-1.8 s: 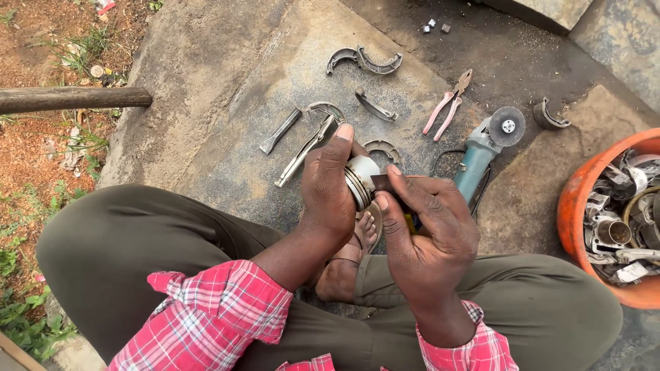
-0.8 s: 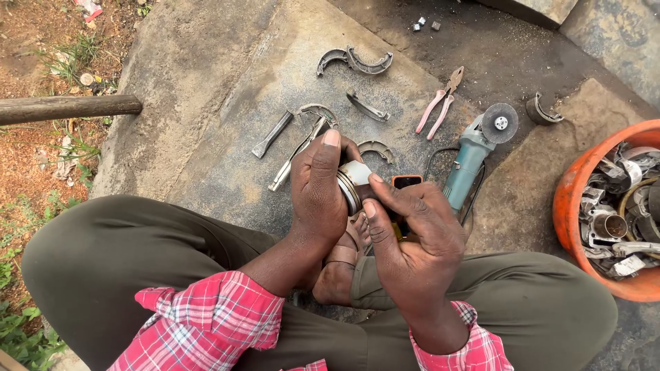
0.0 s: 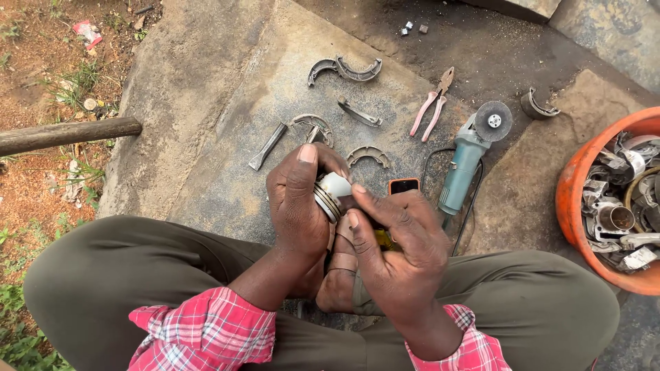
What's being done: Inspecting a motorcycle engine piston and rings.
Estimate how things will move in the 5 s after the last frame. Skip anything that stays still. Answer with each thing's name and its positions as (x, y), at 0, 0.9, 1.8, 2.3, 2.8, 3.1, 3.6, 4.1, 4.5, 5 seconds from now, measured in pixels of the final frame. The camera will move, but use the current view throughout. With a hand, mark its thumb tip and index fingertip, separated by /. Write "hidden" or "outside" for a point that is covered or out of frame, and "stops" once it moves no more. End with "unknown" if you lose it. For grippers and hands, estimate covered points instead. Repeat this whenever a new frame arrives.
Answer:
silver engine piston with rings: (333, 196) (348, 203) (345, 199) (327, 194) (318, 192) (308, 179) (324, 187) (341, 186) (346, 192) (346, 195)
left hand: (303, 151)/(337, 178) (333, 184)/(358, 145) (324, 174)/(357, 147) (277, 146)/(335, 161) (270, 137)/(321, 170) (270, 127)/(320, 150) (277, 136)/(326, 159) (317, 152)/(331, 158) (326, 160)/(338, 164) (327, 163)/(335, 169)
right hand: (350, 215)/(359, 188) (367, 214)/(372, 188) (361, 217)/(369, 190) (348, 223)/(355, 200) (342, 231)/(345, 209) (348, 223)/(359, 201) (348, 221)/(362, 210) (362, 214)/(376, 209) (360, 217)/(373, 208) (361, 220)/(371, 208)

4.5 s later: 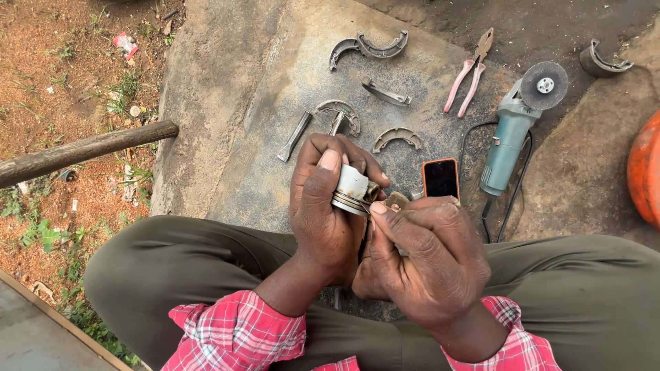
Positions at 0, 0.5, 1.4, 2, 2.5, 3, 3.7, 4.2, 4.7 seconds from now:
silver engine piston with rings: (355, 191) (354, 194) (357, 205) (340, 197) (359, 194) (359, 190) (349, 187) (339, 185) (334, 193)
left hand: (328, 158)/(345, 160) (328, 162)/(341, 166) (331, 175)/(346, 178) (309, 160)/(327, 169) (334, 156)/(357, 177) (336, 143)/(359, 172) (319, 137)/(342, 166) (310, 132)/(335, 164) (318, 133)/(331, 172)
right hand: (374, 216)/(384, 207) (375, 220)/(381, 208) (369, 226)/(377, 216) (371, 227)/(377, 212) (375, 222)/(381, 207) (372, 215)/(377, 200) (369, 217)/(377, 206) (370, 215)/(378, 205) (364, 232)/(366, 214)

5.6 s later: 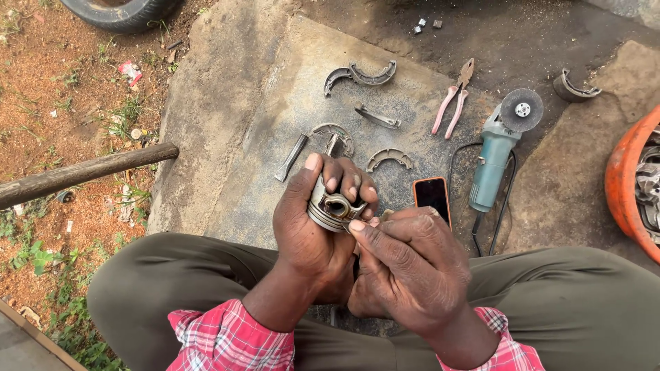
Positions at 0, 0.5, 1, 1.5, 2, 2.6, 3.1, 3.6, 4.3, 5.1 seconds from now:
silver engine piston with rings: (333, 207) (341, 210) (340, 208) (328, 203) (331, 205) (317, 209) (307, 207) (317, 204) (341, 198) (336, 187)
yellow utility knife: hidden hidden hidden hidden (421, 228) (418, 229) (411, 243) hidden hidden hidden
left hand: (309, 157)/(329, 189) (317, 159)/(337, 191) (320, 166)/(333, 186) (308, 154)/(334, 172) (311, 156)/(333, 178) (296, 147)/(324, 191) (271, 159)/(314, 190) (277, 163)/(317, 192) (298, 153)/(354, 162) (310, 148)/(349, 164)
right hand: (356, 239)/(357, 223) (352, 242)/(355, 224) (357, 237)/(360, 221) (359, 233)/(361, 217) (361, 241)/(356, 219) (355, 241)/(351, 223) (343, 240)/(343, 220) (348, 231)/(351, 219) (349, 228)/(354, 215) (361, 220)/(351, 205)

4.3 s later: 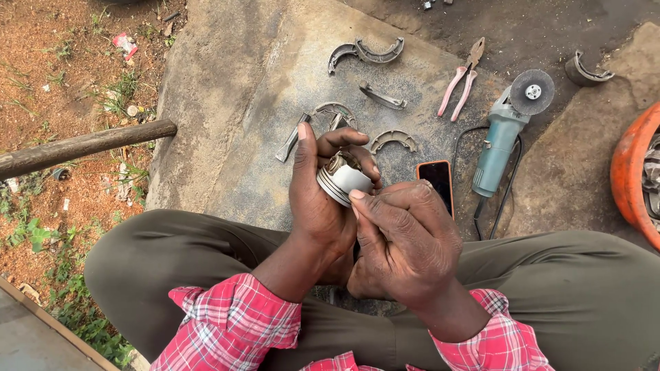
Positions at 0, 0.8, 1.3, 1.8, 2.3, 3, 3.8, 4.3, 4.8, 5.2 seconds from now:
silver engine piston with rings: (343, 179) (339, 167) (334, 167) (340, 172) (331, 171) (335, 189) (374, 184) (372, 169) (368, 170) (364, 174)
yellow utility knife: hidden hidden hidden hidden hidden hidden (449, 185) (464, 179) (468, 182) (460, 187)
left hand: (299, 131)/(358, 142) (313, 126)/(353, 144) (299, 125)/(349, 134) (311, 125)/(348, 152) (285, 122)/(339, 152) (297, 155)/(353, 185) (377, 193)/(393, 147) (382, 190)/(387, 136) (381, 190)/(378, 142) (385, 185)/(374, 142)
right hand: (352, 209)/(359, 195) (364, 201)/(356, 185) (370, 194)/(367, 180) (356, 198)/(353, 186) (351, 203)/(348, 190) (348, 225)/(344, 218) (394, 186)/(392, 177) (395, 180)/(390, 173) (408, 173)/(401, 166) (402, 180)/(398, 174)

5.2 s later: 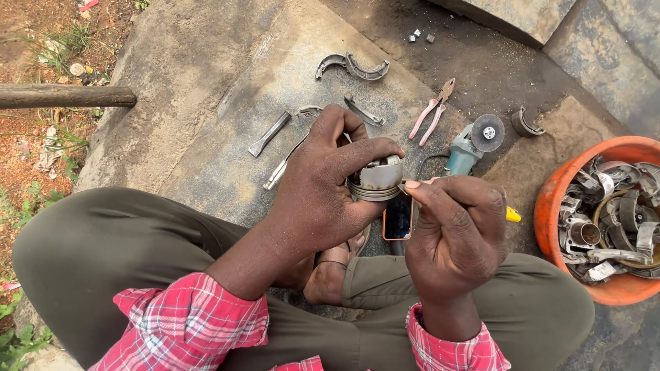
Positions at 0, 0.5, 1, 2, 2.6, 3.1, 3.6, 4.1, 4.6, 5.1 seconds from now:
silver engine piston with rings: (376, 177) (377, 178) (390, 172) (385, 161) (377, 176) (374, 177) (373, 174) (381, 169) (385, 168) (388, 172)
yellow utility knife: (466, 201) (467, 204) (470, 194) (432, 212) (445, 213) (456, 215) (460, 209) (476, 197) (471, 201) (480, 196)
left hand: (391, 191)/(395, 151) (389, 193)/(393, 153) (384, 185)/(399, 147) (374, 179)/(384, 158) (377, 181)/(387, 157) (384, 179)/(383, 161) (376, 179)/(384, 157) (380, 180)/(383, 158) (389, 182)/(401, 139) (388, 186)/(400, 117)
right hand: (412, 189)/(416, 182) (407, 187)/(413, 181) (420, 180)/(422, 173) (405, 187)/(413, 172) (401, 189)/(402, 173) (401, 190)/(403, 177) (403, 186)/(404, 173) (412, 185)/(411, 177) stops

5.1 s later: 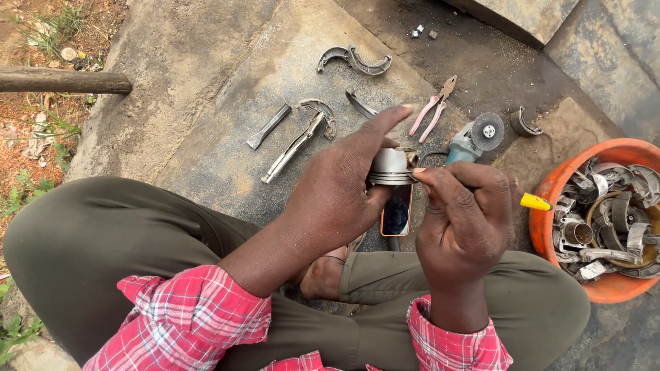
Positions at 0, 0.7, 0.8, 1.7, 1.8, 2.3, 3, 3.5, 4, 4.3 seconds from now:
silver engine piston with rings: (392, 166) (385, 172) (384, 171) (392, 184) (389, 181) (388, 180) (385, 177) (383, 174) (386, 171) (385, 167)
yellow utility knife: (485, 192) (480, 189) (476, 194) (465, 180) (472, 182) (469, 186) (476, 186) (480, 192) (484, 191) (493, 190)
left hand: (391, 181)/(406, 111) (398, 179)/(412, 143) (405, 183)/(411, 147) (406, 203)/(420, 158) (407, 204)/(420, 158) (409, 197)/(411, 148) (395, 183)/(400, 158) (402, 186)/(395, 154) (396, 186)/(397, 156) (391, 183)/(396, 149)

